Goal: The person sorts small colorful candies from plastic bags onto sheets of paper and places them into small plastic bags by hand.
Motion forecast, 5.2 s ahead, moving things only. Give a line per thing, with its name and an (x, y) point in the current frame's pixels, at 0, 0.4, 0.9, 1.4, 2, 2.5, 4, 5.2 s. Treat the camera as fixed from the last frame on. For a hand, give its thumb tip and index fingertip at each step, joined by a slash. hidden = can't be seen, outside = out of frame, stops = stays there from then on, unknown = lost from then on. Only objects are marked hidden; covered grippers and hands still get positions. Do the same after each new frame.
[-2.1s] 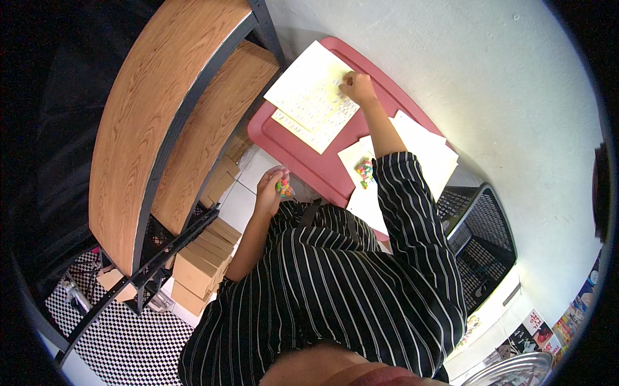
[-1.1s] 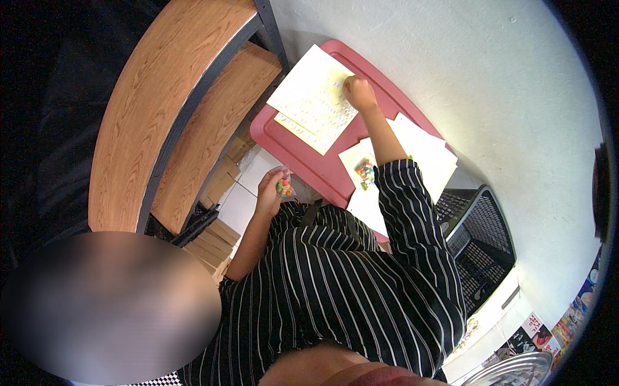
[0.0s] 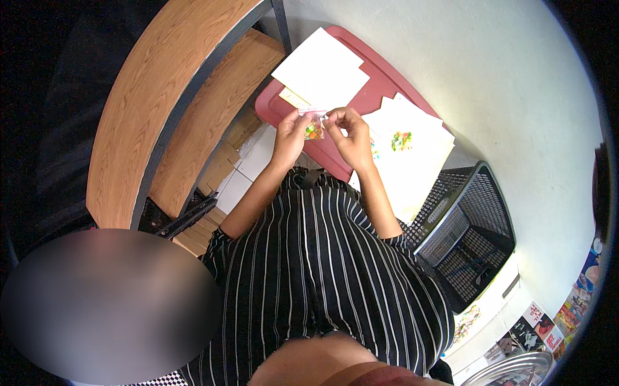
small clear bag of orange and multicolored candies: (313, 126) (313, 128) (314, 131) (317, 134) (318, 138) (323, 145) (316, 154) (318, 148)
left hand: (308, 113)/(317, 109) (311, 117)/(319, 112) (311, 120)/(318, 115) (313, 123)/(321, 117) (320, 128)/(324, 118) (326, 131)/(327, 120) (320, 144)/(318, 128) (317, 138)/(316, 128)
right hand: (328, 124)/(330, 121) (328, 123)/(331, 122) (326, 124)/(330, 122) (327, 125)/(333, 120) (337, 126)/(337, 117) (336, 133)/(334, 131) (382, 160)/(388, 160) (380, 145)/(391, 138)

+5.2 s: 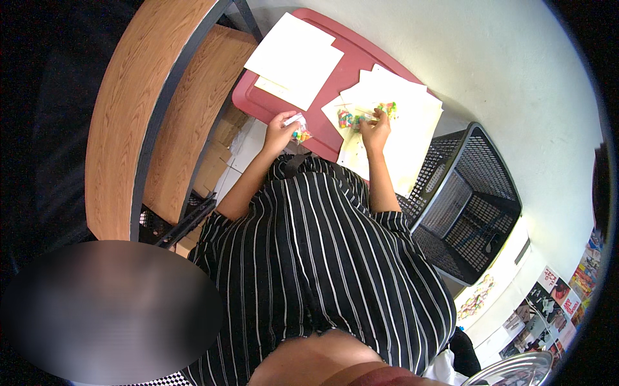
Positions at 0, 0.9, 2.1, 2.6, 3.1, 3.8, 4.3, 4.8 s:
small clear bag of blue, green and yellow candies: (361, 122) (315, 130) (283, 152) (288, 157) (279, 128) (315, 135) stops
small clear bag of pink, teal and orange candies: (345, 117) (345, 117) (345, 117) (345, 117) (345, 117) (345, 118) (337, 123) (326, 110)
left hand: (298, 122)/(296, 112) (317, 112)/(322, 116) (279, 134)/(279, 129) (283, 138)/(278, 139) (274, 116)/(265, 106) (314, 130)/(308, 119) (325, 116)/(322, 105) (322, 92)/(327, 99)
right hand: (365, 119)/(375, 110) (324, 125)/(323, 116) (318, 47)/(321, 45) (318, 50)/(320, 47) (330, 48)/(326, 41) (345, 114)/(356, 99) (342, 115)/(346, 105) (333, 101)/(330, 93)

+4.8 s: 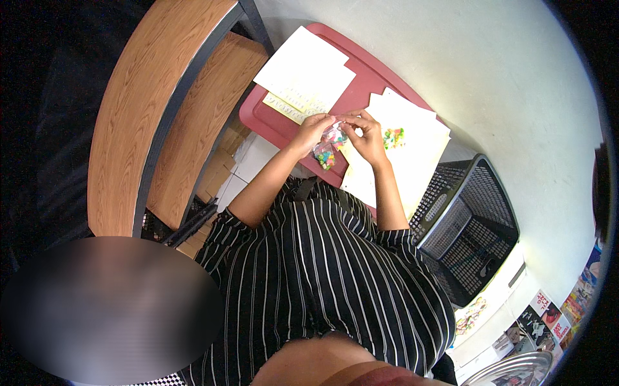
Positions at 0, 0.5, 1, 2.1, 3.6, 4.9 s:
small clear bag of pink, teal and orange candies: (334, 134) (313, 143) (310, 173) (292, 162) (285, 156) (298, 159)
left hand: (332, 116)/(336, 123) (310, 122)/(314, 130) (315, 162)/(318, 164) (294, 149)/(297, 148) (279, 140)/(289, 138) (293, 143)/(305, 144)
right hand: (342, 126)/(339, 118) (346, 81)/(345, 79) (334, 68)/(335, 66) (332, 72)/(335, 63) (371, 107)/(376, 114) (312, 148)/(316, 147)

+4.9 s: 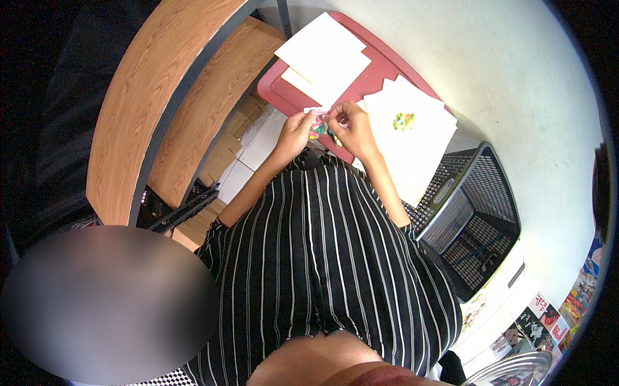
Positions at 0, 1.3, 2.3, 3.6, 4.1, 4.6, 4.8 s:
small clear bag of blue, green and yellow candies: (338, 140) (338, 140) (346, 135) (302, 128) stops
small clear bag of pink, teal and orange candies: (317, 126) (320, 133) (312, 118) (308, 106) stops
left hand: (313, 111)/(323, 115) (322, 121)/(328, 123) (307, 111)/(302, 103) (304, 117)/(305, 114) (307, 118)/(309, 115) stops
right hand: (331, 117)/(334, 117) (332, 121)/(337, 105) (353, 126)/(353, 127) (381, 103)/(380, 97) (374, 101)/(374, 98) (374, 93)/(375, 92) (376, 87)/(376, 88)

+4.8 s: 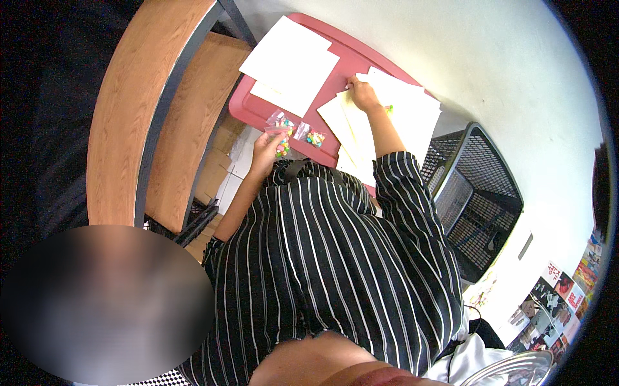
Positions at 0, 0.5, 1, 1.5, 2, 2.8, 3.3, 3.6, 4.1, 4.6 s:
small clear bag of blue, green and yellow candies: (281, 146) (294, 135) (297, 143) (296, 145) (304, 141) (301, 134) (304, 135) stops
left hand: (282, 133)/(285, 131) (291, 119)/(298, 118) (301, 128)/(309, 130) (305, 128)/(311, 133) (307, 131)/(310, 126) (295, 117)/(301, 116) (295, 117)/(303, 119) (297, 118)/(304, 119) (305, 127)/(308, 119) (303, 127)/(300, 119)
right hand: (350, 83)/(351, 83) (329, 112)/(327, 110) (317, 135)/(314, 129) (319, 141)/(316, 135) (320, 136)/(324, 131) (310, 128)/(312, 125) (310, 123)/(314, 121) (311, 121)/(316, 120) (310, 124)/(312, 121) (315, 124)/(313, 124)

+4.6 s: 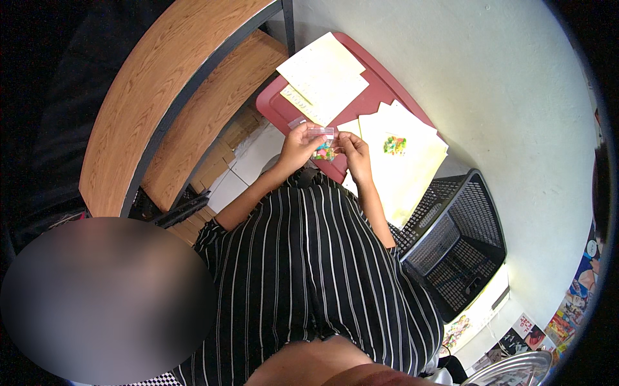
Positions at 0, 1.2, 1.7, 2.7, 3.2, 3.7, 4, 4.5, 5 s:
small clear bag of blue, green and yellow candies: (324, 148) (283, 115) stops
small clear bag of green and yellow candies: (391, 146) (394, 145) (363, 135) (301, 140) (300, 139) (301, 138) (302, 137) (313, 129) (315, 128)
left hand: (325, 137)/(323, 130) (285, 124)/(263, 103) (329, 137)/(322, 124) (300, 127)/(302, 126) (299, 126)/(301, 125) (299, 125)/(302, 125) (299, 124)/(303, 123) (312, 110)/(318, 110) (315, 109)/(327, 106)
right hand: (336, 137)/(334, 137) (386, 147)/(403, 144) (359, 144)/(368, 139) (357, 117)/(363, 122) (360, 117)/(364, 121) (364, 121)/(364, 126) (361, 118)/(361, 122) (371, 113)/(357, 114) (354, 119)/(353, 118)

